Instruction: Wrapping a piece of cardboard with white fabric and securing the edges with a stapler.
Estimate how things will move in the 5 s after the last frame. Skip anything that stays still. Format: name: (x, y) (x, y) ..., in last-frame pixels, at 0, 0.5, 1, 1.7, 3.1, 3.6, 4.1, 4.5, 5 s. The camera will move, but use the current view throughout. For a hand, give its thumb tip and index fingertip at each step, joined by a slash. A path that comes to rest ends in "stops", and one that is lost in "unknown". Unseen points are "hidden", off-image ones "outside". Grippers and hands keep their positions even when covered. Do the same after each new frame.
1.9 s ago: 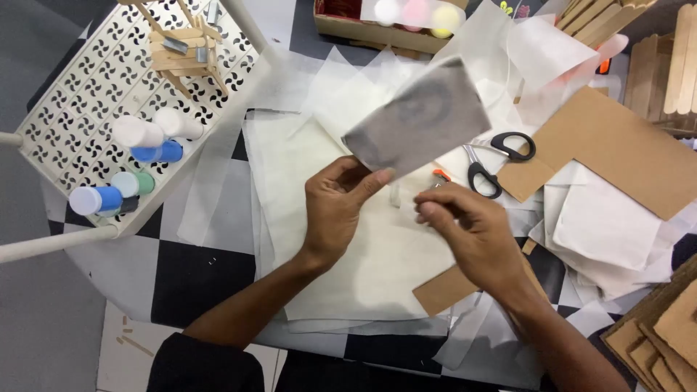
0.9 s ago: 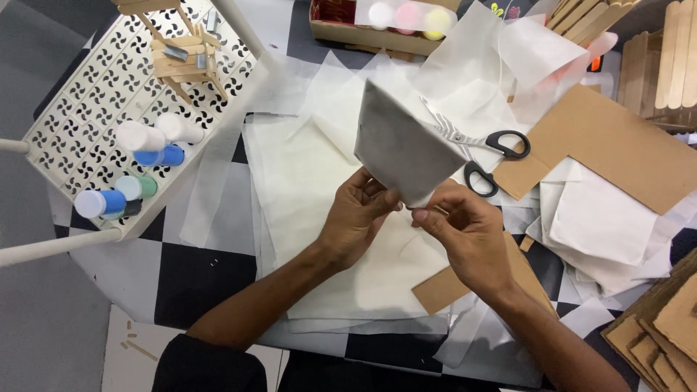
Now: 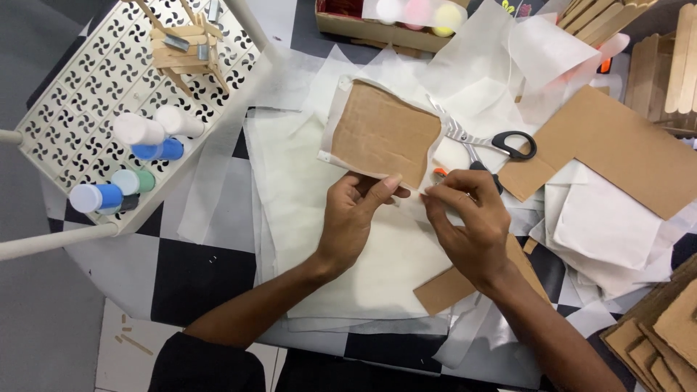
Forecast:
cardboard piece wrapped in white fabric: (381, 134) (412, 140) (413, 139) (412, 138) (416, 133) (427, 137) (445, 135) (444, 137) (445, 141)
left hand: (398, 180)/(398, 177) (411, 188)/(409, 169) (407, 191)/(408, 176) (405, 185)/(404, 173) (421, 198)/(413, 175) (416, 202)/(414, 188) (415, 197)/(413, 196) (426, 202)/(426, 196) (423, 203)/(420, 202)
right hand: (429, 191)/(429, 190) (428, 200)/(423, 206) (413, 206)/(408, 209) (415, 206)/(406, 209) (425, 191)/(473, 167) (430, 198)/(451, 176) (431, 192)/(447, 181) (431, 193)/(449, 180) (427, 197)/(444, 184)

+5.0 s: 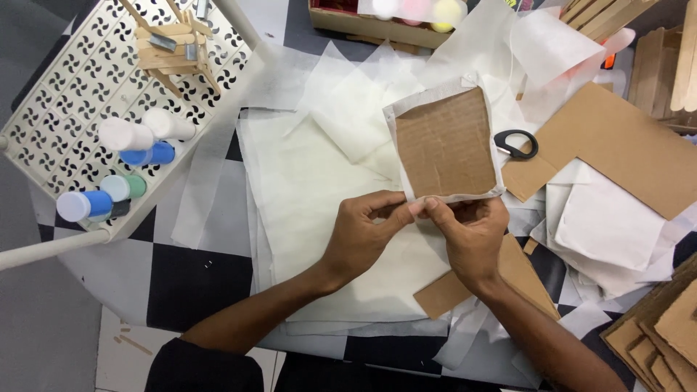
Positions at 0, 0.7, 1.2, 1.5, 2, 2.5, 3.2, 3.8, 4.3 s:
cardboard piece wrapped in white fabric: (445, 142) (491, 53) (481, 62) (481, 64) (467, 67) (465, 61) (437, 62) (425, 64) (419, 69)
left hand: (423, 207)/(420, 205) (434, 106)/(435, 118) (417, 120)/(431, 124) (415, 127)/(431, 121) (437, 132)/(435, 129) (433, 127)/(426, 132) (397, 103)/(415, 109) (397, 105)/(404, 106) (375, 96)/(392, 116)
right hand: (428, 199)/(445, 186) (438, 112)/(444, 113) (440, 121)/(445, 123) (440, 127)/(448, 119) (436, 139)/(442, 125) (430, 133)/(435, 118) (425, 143)/(433, 123) (415, 145)/(422, 126) (422, 132)/(422, 134)

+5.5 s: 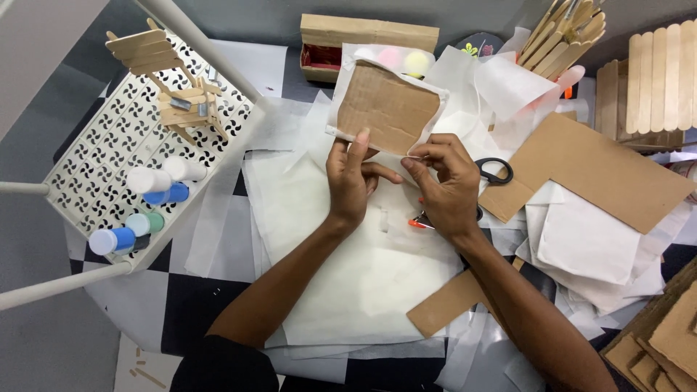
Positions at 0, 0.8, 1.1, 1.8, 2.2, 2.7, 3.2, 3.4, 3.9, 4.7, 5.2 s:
cardboard piece wrapped in white fabric: (387, 106) (390, 105) (389, 105) (401, 102) (395, 104) (390, 102) (387, 99) (387, 100) (387, 113) (389, 104) (381, 95)
left hand: (363, 138)/(369, 140) (367, 139)/(375, 136) (366, 136)/(375, 134) (405, 151)/(401, 137) (400, 150)/(397, 139) (404, 152)/(389, 136) (397, 149)/(380, 126) (399, 150)/(382, 128) (411, 153)/(409, 144) (405, 160)/(402, 147) (402, 153)/(393, 146)
right hand: (403, 158)/(411, 152) (416, 150)/(423, 143) (415, 149)/(428, 143) (423, 146)/(450, 127) (417, 151)/(443, 131) (416, 151)/(441, 142) (414, 156)/(418, 151) (414, 154)/(416, 154) (435, 160)/(427, 161) (427, 157)/(427, 158) (427, 144)/(422, 146)

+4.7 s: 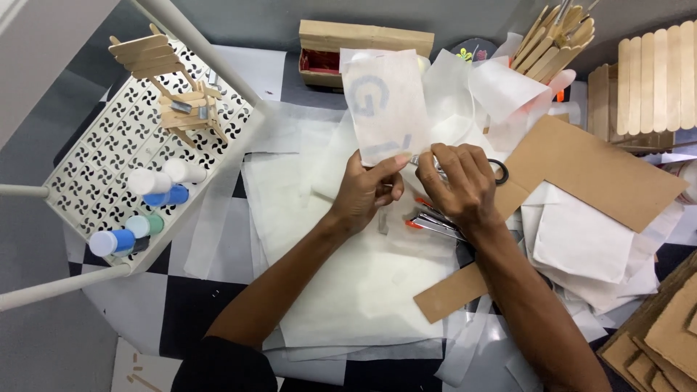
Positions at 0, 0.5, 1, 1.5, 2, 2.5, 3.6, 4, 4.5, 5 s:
cardboard piece wrapped in white fabric: (387, 107) (379, 98) (395, 103) (396, 103) (396, 104) (392, 103) (365, 96) (382, 106) (382, 119) (384, 127)
metal stapler with orange tips: (437, 222) (437, 222) (437, 222) (437, 222) (437, 222) (437, 222) (424, 205) (432, 186) stops
left hand: (403, 160)/(400, 149) (401, 153)/(392, 147) (410, 157)/(403, 153) (408, 153)/(397, 160) (407, 154)/(396, 159) (404, 151)/(391, 160) (386, 139)/(371, 147) (395, 152)/(385, 153) (400, 159)/(393, 158) (402, 162)/(396, 159)
right hand: (425, 158)/(425, 159) (424, 145)/(420, 146) (422, 150)/(426, 149) (416, 152)/(417, 153) (416, 153)/(418, 153) (420, 145)/(424, 145) (412, 226)/(430, 205) (433, 148)/(417, 173) (424, 149)/(424, 178) (418, 149)/(423, 182)

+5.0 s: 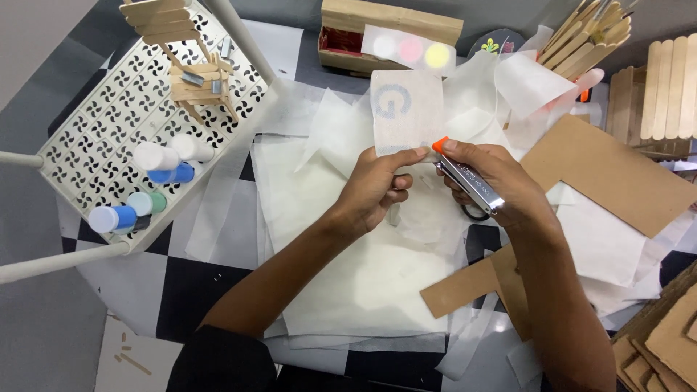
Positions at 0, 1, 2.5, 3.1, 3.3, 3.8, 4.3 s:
cardboard piece wrapped in white fabric: (408, 114) (407, 117) (437, 99) (443, 98) (438, 100) (435, 107) (436, 112)
metal stapler with orange tips: (467, 179) (467, 178) (503, 144) (503, 145) (502, 146) (464, 177) (472, 177)
left hand: (425, 153)/(417, 149) (425, 154)/(416, 150) (421, 151)/(413, 145) (441, 149)/(429, 138) (441, 148)/(430, 140) (433, 150)/(424, 142) (433, 152)/(429, 147)
right hand: (443, 140)/(444, 175) (443, 137)/(443, 169) (456, 136)/(477, 123) (452, 137)/(480, 128) (448, 140)/(478, 130) (456, 141)/(440, 159) (457, 136)/(448, 166)

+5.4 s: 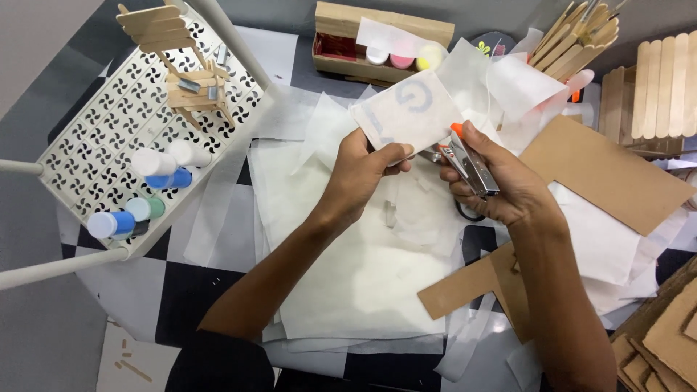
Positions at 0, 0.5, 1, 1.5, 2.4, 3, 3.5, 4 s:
cardboard piece wrapped in white fabric: (408, 115) (413, 122) (419, 129) (425, 132) (413, 104) (421, 108) (400, 104) (406, 131)
metal stapler with orange tips: (470, 163) (476, 176) (461, 178) (465, 182) (463, 177) (496, 149) (485, 145) (454, 174)
left hand: (413, 147)/(409, 144) (413, 152)/(411, 148) (418, 157)/(415, 154) (420, 162)/(418, 156) (404, 141)/(397, 133) (400, 143)/(399, 138) (381, 106)/(382, 88) (373, 113)/(376, 97)
right hand: (462, 117)/(444, 157) (456, 129)/(444, 170) (449, 129)/(435, 171) (442, 135)/(441, 173) (454, 129)/(442, 167) (458, 146)/(480, 136) (469, 167)/(470, 142) (450, 192)/(457, 154)

